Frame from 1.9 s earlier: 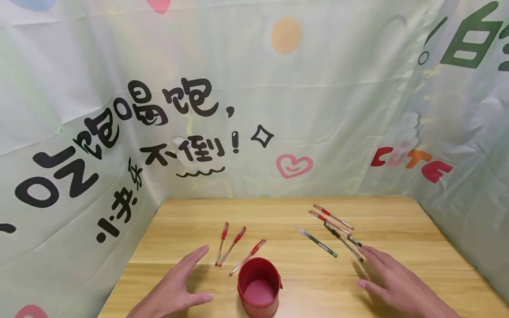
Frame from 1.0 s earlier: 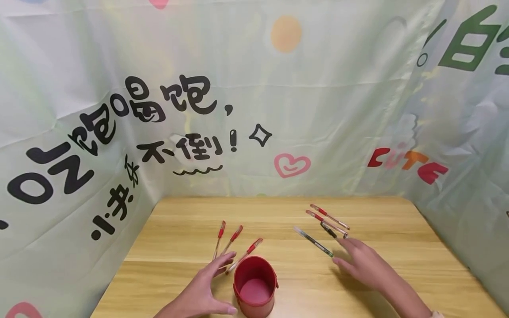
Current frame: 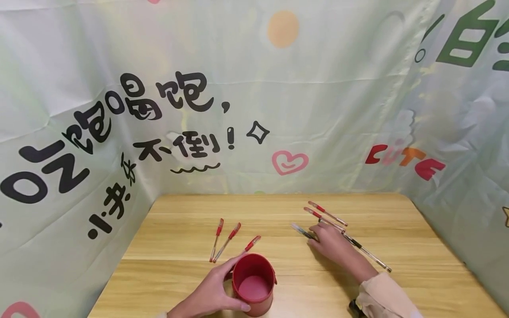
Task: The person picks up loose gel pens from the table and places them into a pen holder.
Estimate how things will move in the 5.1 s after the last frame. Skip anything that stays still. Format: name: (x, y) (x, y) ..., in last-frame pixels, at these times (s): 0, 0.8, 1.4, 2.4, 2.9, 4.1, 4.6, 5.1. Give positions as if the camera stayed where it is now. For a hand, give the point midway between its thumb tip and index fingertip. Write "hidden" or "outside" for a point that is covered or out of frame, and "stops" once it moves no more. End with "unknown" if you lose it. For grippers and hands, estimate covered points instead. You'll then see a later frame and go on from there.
red pen holder: (254, 284) (257, 279) (265, 271) (277, 263) stops
black pen with frosted cap and green end: (309, 236) (304, 235) (306, 233) (310, 228) (305, 220) (280, 248) (276, 253) (277, 257)
left hand: (254, 279) (259, 276) (267, 268) (280, 263) stops
right hand: (314, 238) (309, 239) (311, 235) (311, 217) (307, 212) (284, 254) (286, 253) (300, 235)

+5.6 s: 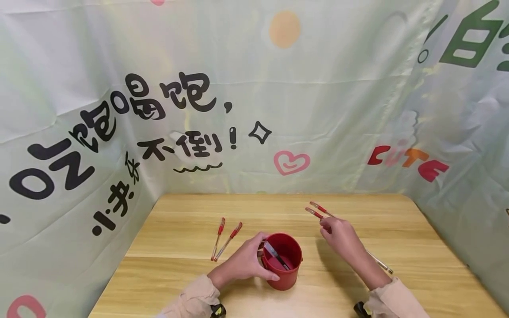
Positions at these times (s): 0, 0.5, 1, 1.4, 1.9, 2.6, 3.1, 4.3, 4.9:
black gel pen: (325, 225) (328, 226) (327, 225) (324, 227) (339, 246) (329, 235) (316, 227) (276, 243) (271, 252)
right hand: (326, 228) (331, 229) (330, 231) (330, 233) (333, 237) (324, 224) (314, 217) (276, 242) (276, 255)

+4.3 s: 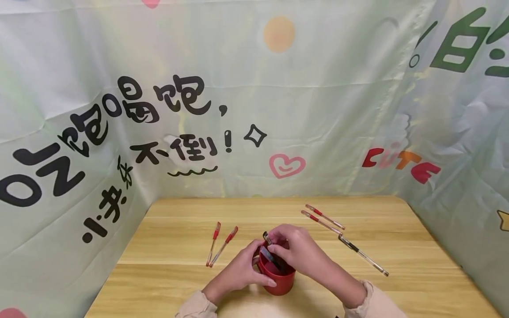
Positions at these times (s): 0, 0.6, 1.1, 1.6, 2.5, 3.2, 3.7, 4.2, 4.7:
black gel pen: (273, 247) (267, 256) (267, 256) (269, 262) stops
black gel pen: (363, 255) (363, 255) (363, 255) (363, 255) (363, 255) (346, 241) (346, 242) (347, 242) (345, 237)
right hand: (273, 246) (273, 259) (272, 261) (276, 258) (319, 239) (347, 242) (353, 246) (354, 249) (352, 243)

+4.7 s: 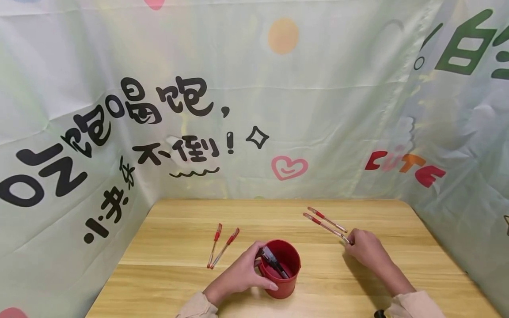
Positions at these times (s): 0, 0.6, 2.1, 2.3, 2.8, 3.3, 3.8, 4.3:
black gel pen: (348, 241) (343, 254) (298, 242) (293, 240) (283, 244) (277, 247) (275, 251) (274, 252)
right hand: (354, 247) (335, 241) (299, 234) (295, 234) (284, 239) (278, 241) (275, 249) (275, 249)

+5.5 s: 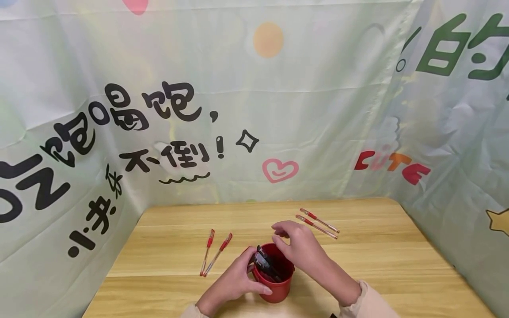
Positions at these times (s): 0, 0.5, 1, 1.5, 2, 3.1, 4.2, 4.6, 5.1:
red gel pen: (317, 227) (317, 227) (317, 227) (317, 227) (308, 219) (308, 223) (300, 219) (291, 215) (281, 215)
right hand: (276, 235) (289, 224) (299, 221) (309, 220) (314, 227) (317, 228) (300, 218) (293, 216) (283, 217)

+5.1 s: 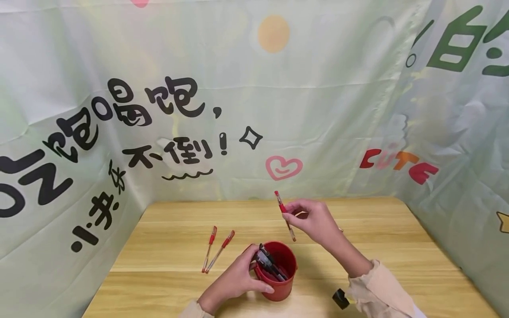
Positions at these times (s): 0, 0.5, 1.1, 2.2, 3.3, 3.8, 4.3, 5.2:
red gel pen: (285, 216) (275, 229) (266, 249) (264, 268) stops
red gel pen: (340, 230) (340, 230) (340, 230) (340, 230) (340, 230) (340, 230) (340, 230) (312, 212)
right hand: (286, 216) (276, 229) (269, 252) (271, 272) (272, 248) (283, 229) (300, 219) (321, 218)

